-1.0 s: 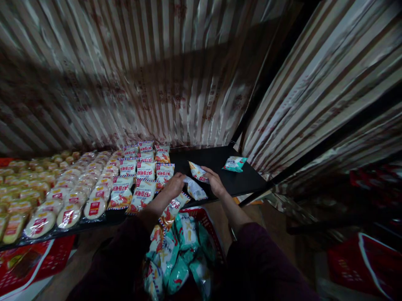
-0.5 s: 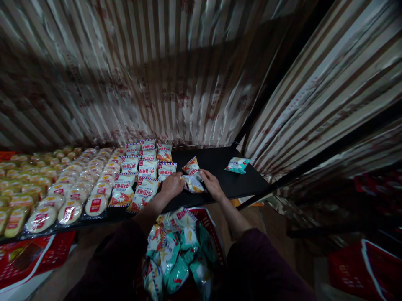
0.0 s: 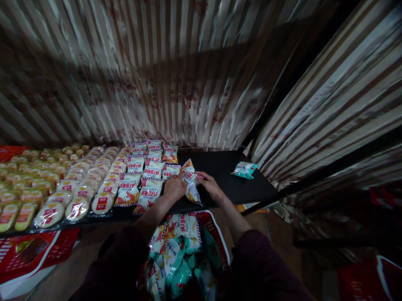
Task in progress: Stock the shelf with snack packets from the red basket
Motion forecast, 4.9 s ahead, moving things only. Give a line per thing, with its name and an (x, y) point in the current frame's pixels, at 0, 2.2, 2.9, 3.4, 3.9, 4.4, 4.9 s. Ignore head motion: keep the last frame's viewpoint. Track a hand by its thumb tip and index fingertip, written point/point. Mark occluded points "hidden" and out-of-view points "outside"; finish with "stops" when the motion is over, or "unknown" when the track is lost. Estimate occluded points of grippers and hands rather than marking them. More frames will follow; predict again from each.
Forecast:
white and orange snack packet with striped edges: (192, 188) (205, 177) (211, 179) stops
white and orange snack packet with striped edges: (189, 170) (222, 178) (231, 180) stops
white and orange snack packet with striped edges: (171, 173) (171, 173) (170, 190) (173, 190) (174, 188) (174, 186) (177, 181)
left hand: (183, 182)/(183, 175) (198, 183)/(194, 182) (179, 208)/(178, 192) (179, 205)/(179, 190) (179, 208)/(182, 192) (179, 202)/(180, 188) (179, 195)/(181, 181)
right hand: (196, 180)/(194, 174) (203, 191)/(200, 184) (181, 196)/(177, 187) (183, 193)/(183, 186) (184, 192)/(184, 185) (181, 189)/(186, 180) (181, 183)/(183, 177)

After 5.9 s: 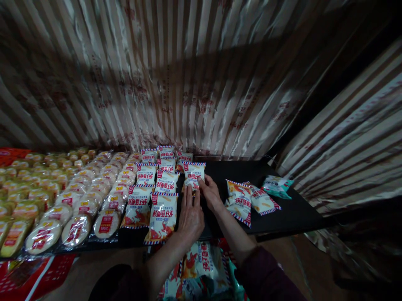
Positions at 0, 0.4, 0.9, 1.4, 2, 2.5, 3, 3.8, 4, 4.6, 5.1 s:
left hand: (197, 209)/(198, 189) (193, 205)/(193, 188) (193, 202)/(197, 186) (178, 190)/(175, 175) (175, 194)/(171, 178) (175, 194)/(169, 178) (174, 191)/(168, 176) (171, 190)/(165, 177) (171, 190)/(165, 177) (171, 188)/(165, 176) (170, 191)/(164, 179)
right hand: (199, 177)/(199, 175) (195, 173)/(195, 169) (192, 171)/(199, 164) (163, 147)/(164, 142) (162, 150)/(162, 146) (161, 155)/(161, 149) (159, 154)/(161, 148) (146, 155)/(148, 151) (147, 156)/(148, 153) (167, 149)/(165, 147) (164, 166)/(163, 163)

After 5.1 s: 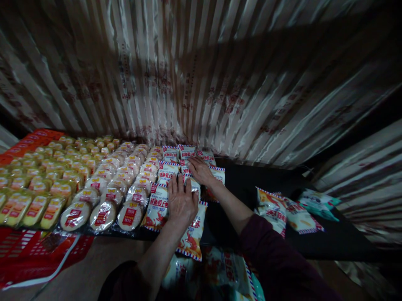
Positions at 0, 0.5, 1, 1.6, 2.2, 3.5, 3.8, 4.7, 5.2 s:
left hand: (195, 191)/(189, 178) (195, 191)/(188, 177) (191, 200)/(189, 187) (200, 227)/(199, 208) (200, 226)/(200, 209) (200, 216)/(195, 196) (200, 214)/(194, 195) (205, 218)/(199, 197) (204, 218)/(199, 197)
right hand: (188, 164)/(185, 160) (200, 167)/(197, 159) (202, 223)/(207, 204) (201, 226)/(200, 206) (201, 224)/(206, 202) (206, 180)/(203, 170) (201, 178)/(199, 170) (220, 185)/(227, 177) (217, 183)/(220, 175)

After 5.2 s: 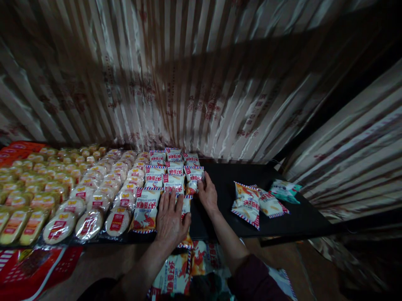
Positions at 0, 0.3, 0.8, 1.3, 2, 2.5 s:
white and orange snack packet with striped edges: (183, 221) (182, 220) (177, 216) (174, 211) (173, 206) (173, 214)
left hand: (189, 213)/(183, 195) (188, 212)/(182, 193) (181, 239)/(183, 218) (174, 251)/(178, 226) (172, 242)/(177, 220) (177, 255)/(184, 233)
right hand: (200, 181)/(204, 174) (202, 186)/(204, 177) (191, 226)/(194, 209) (183, 224)/(185, 205) (181, 220)/(182, 203) (209, 233)/(208, 214)

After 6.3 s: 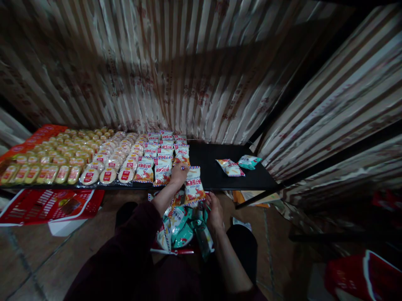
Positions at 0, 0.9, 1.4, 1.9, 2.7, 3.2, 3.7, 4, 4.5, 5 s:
left hand: (189, 168)/(189, 169) (195, 182)/(192, 180) (189, 181)/(187, 175) (191, 185)/(190, 177) (190, 185)/(191, 177) (184, 184)/(187, 182) (184, 182)/(188, 179) (184, 182)/(188, 179) (181, 179)/(188, 176) (188, 185)/(191, 177)
right hand: (214, 193)/(209, 192) (200, 188)/(199, 187) (198, 190)/(198, 183) (200, 186)/(198, 179) (200, 190)/(194, 181) (197, 193)/(195, 182) (198, 193)/(195, 182) (197, 194)/(193, 183) (189, 195)/(196, 181) (194, 193)/(201, 182)

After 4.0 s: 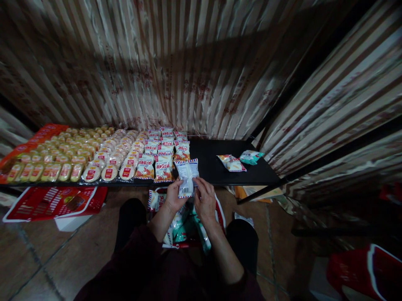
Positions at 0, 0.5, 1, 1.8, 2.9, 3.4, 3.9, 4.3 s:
white and orange snack packet with striped edges: (187, 178) (190, 177) (197, 179) (193, 172) (185, 159) stops
left hand: (184, 178)/(188, 175) (181, 175)/(188, 172) (188, 181)/(191, 173) (185, 182)/(188, 173) (187, 172)/(182, 161) (185, 170)/(186, 161) stops
right hand: (198, 189)/(193, 179) (190, 190)/(196, 177) (194, 188)/(202, 177) (198, 179)/(200, 172) (190, 165)/(192, 159) (188, 163)/(190, 156) (188, 160)/(191, 154) (194, 153)/(195, 151)

